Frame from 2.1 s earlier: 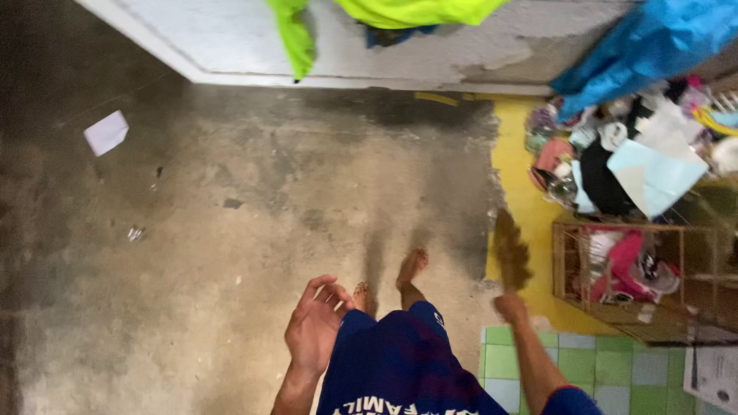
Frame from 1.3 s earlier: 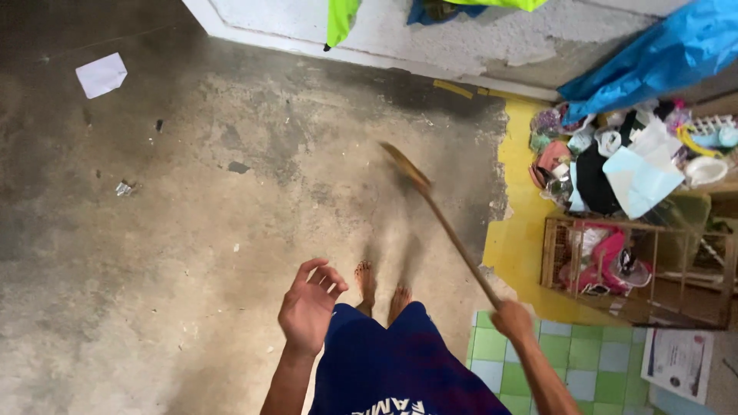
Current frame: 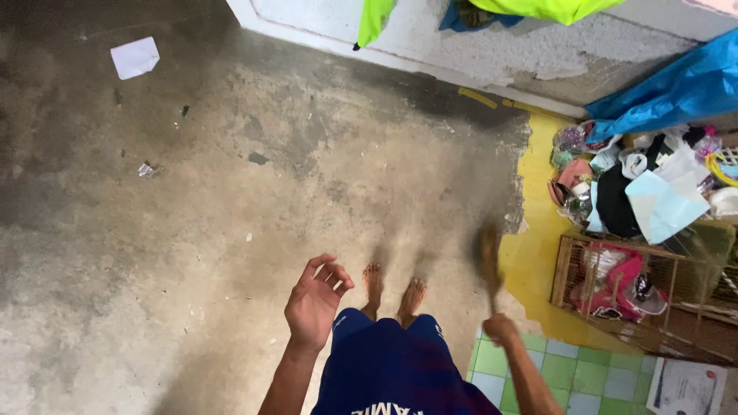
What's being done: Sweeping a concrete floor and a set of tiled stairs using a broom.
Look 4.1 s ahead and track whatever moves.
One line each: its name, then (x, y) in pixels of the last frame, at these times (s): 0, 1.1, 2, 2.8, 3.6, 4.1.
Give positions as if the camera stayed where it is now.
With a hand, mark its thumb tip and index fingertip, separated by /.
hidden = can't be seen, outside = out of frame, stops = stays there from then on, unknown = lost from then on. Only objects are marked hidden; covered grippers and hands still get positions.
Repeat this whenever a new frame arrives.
straw broom with wooden handle: (492, 282) (530, 226) (436, 83) (283, 79) (337, 66) (226, 91)
left hand: (305, 277)/(333, 258) (351, 219)/(370, 198) (336, 144)/(342, 124) (241, 233)/(246, 211) (243, 127)/(240, 110) (317, 181)/(299, 174)
right hand: (488, 324)/(491, 332) (532, 286)/(532, 294) (511, 138)/(511, 131) (327, 100)/(330, 102) (362, 55)/(373, 61) (332, 72)/(339, 68)

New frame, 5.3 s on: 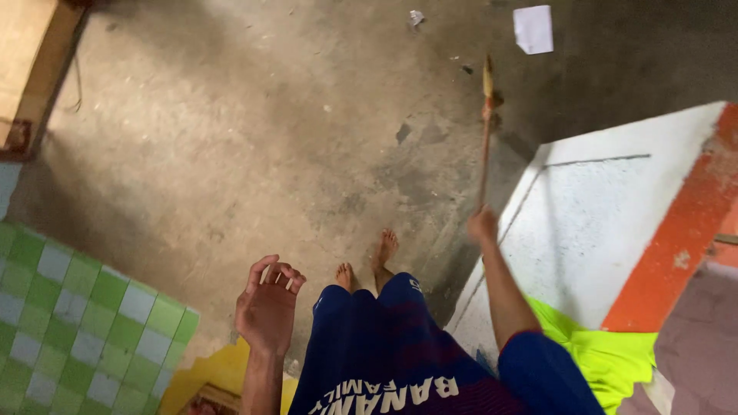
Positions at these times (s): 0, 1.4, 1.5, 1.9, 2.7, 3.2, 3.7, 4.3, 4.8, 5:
straw broom with wooden handle: (485, 138) (351, 164) (308, 165) (288, 124) (376, 67) (237, 50) outside outside (350, 30) (444, 24)
crumpled silver wrapper: (416, 18) (416, 18) (416, 18) (416, 18) (416, 18) (416, 18) (416, 18) outside outside outside
left hand: (248, 285)/(273, 258) (266, 187)/(295, 174) (236, 171)/(267, 157) (150, 129)/(185, 119) (167, 40)/(202, 37) (139, 31)/(171, 22) outside outside outside outside
right hand: (473, 211)/(478, 210) (393, 234)/(392, 238) (362, 224)/(360, 229) (328, 150)/(329, 155) (384, 149)/(386, 151) (280, 77)/(281, 78) (421, 21)/(426, 23) (409, 51)/(410, 55) (379, 73)/(387, 77) (462, 71)/(463, 77)

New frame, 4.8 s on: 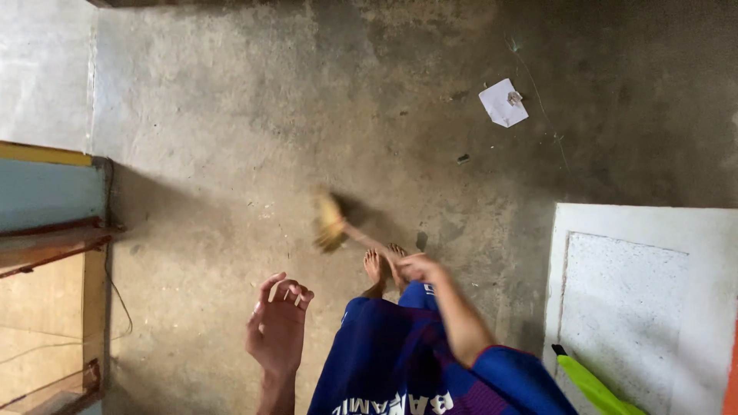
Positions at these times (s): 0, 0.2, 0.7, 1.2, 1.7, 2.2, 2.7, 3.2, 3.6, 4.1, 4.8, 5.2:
straw broom with wooden handle: (359, 235) (440, 200) (417, 209) (423, 233) (557, 163) (591, 266) (526, 161) (431, 207) (541, 175) (341, 136) (340, 121) (431, 67)
white sheet of paper: (503, 103) (503, 103) (503, 103) (503, 103) (660, 72) outside outside (528, 91) stops
crumpled silver wrapper: (514, 98) (514, 98) (514, 98) (514, 98) (545, 87) (551, 71) stops
small dark scrap: (462, 158) (462, 158) (462, 158) (462, 158) (550, 118) (511, 93) stops
left hand: (258, 307)/(281, 276) (243, 306)/(267, 276) (253, 285)/(280, 259) (312, 240)/(339, 218) (440, 190)/(461, 177) (511, 181)/(529, 175) (480, 196)/(497, 184) (460, 206)/(480, 194) (395, 209)/(416, 191) (243, 164)/(269, 145) (123, 152)/(150, 133) (127, 109)/(155, 93)
right hand: (399, 263)/(408, 265) (476, 240)/(479, 246) (420, 286)/(422, 293) (457, 263)/(456, 263) (544, 255)/(545, 247) (631, 317)/(632, 315) (497, 240)/(501, 238) (481, 257)/(478, 259) (537, 233)/(548, 239) (394, 199)/(395, 200) (379, 153)/(386, 153) (413, 130)/(417, 134)

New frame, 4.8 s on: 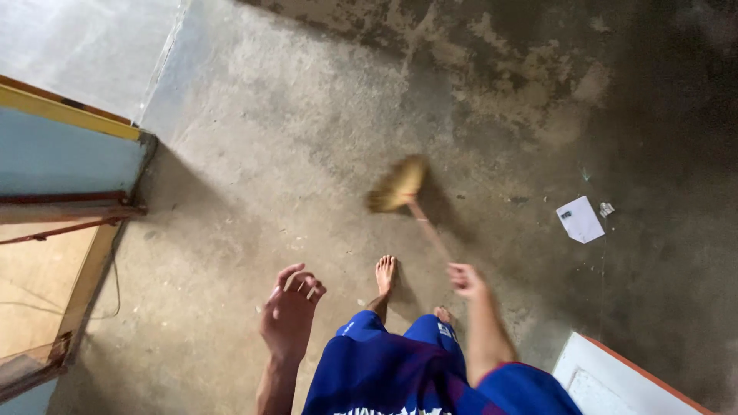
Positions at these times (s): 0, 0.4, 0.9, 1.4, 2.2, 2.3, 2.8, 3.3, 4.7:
straw broom with wooden handle: (421, 217) (533, 214) (331, 176) (415, 139) (356, 109) (288, 107) (167, 108) (361, 90) (467, 77)
left hand: (278, 293)/(300, 267) (300, 258)/(323, 236) (268, 235)/(289, 211) (281, 171)/(301, 155) (204, 125)/(228, 107) (157, 128)/(183, 111) (9, 130)/(45, 117) (17, 79)/(58, 71) outside
right hand: (450, 264)/(457, 267) (495, 262)/(496, 266) (383, 222)/(379, 226) (444, 184)/(453, 192) (406, 173)/(412, 166) (350, 156)/(353, 149) (211, 135)/(211, 136) (364, 131)/(364, 137) (429, 140)/(438, 138)

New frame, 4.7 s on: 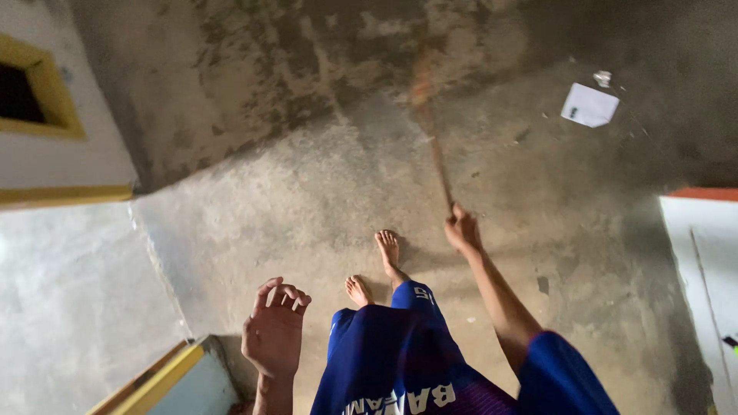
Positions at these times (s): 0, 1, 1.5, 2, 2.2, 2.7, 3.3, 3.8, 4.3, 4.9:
straw broom with wooden handle: (434, 138) (477, 138) (198, 199) (235, 150) (316, 115) (157, 138) (218, 88) outside (83, 82) outside
left hand: (252, 315)/(279, 280) (223, 291)/(256, 256) (88, 292)/(115, 258) (14, 287)/(45, 260) outside/(27, 243) outside outside outside outside outside
right hand: (450, 218)/(453, 205) (440, 218)/(455, 213) (270, 238)/(273, 241) (276, 178)/(279, 182) (340, 153)/(344, 161) (229, 187)/(229, 187) (261, 116)/(268, 120) (324, 79)/(333, 78) (144, 106)/(148, 102) (247, 16)/(244, 21)

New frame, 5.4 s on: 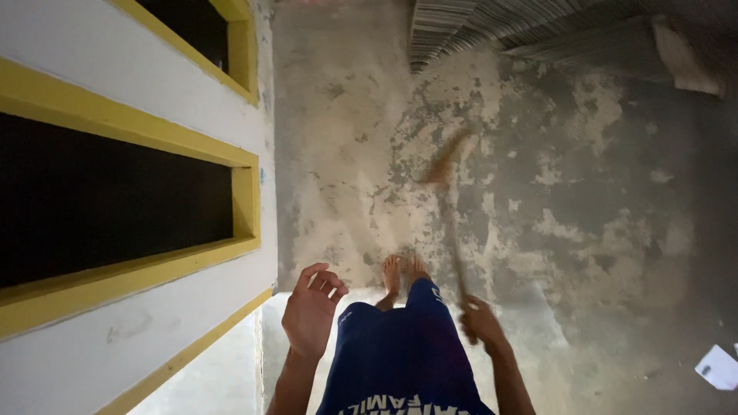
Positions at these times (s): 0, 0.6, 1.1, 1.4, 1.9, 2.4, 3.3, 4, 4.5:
straw broom with wooden handle: (446, 213) (348, 150) (568, 160) (561, 143) (321, 43) (380, 10) (354, 55) (427, 87) (567, 100)
left hand: (300, 289)/(325, 267) (258, 254)/(278, 231) (334, 113)/(350, 106) (339, 76)/(361, 71) (252, 11)/(279, 10) outside outside outside outside
right hand: (461, 303)/(458, 299) (374, 183)/(377, 185) (554, 197)/(550, 202) (502, 216)/(501, 218) (360, 102)/(363, 108) (385, 63)/(381, 70) (376, 133)/(375, 144) (449, 131)/(445, 138) (513, 159)/(510, 168)

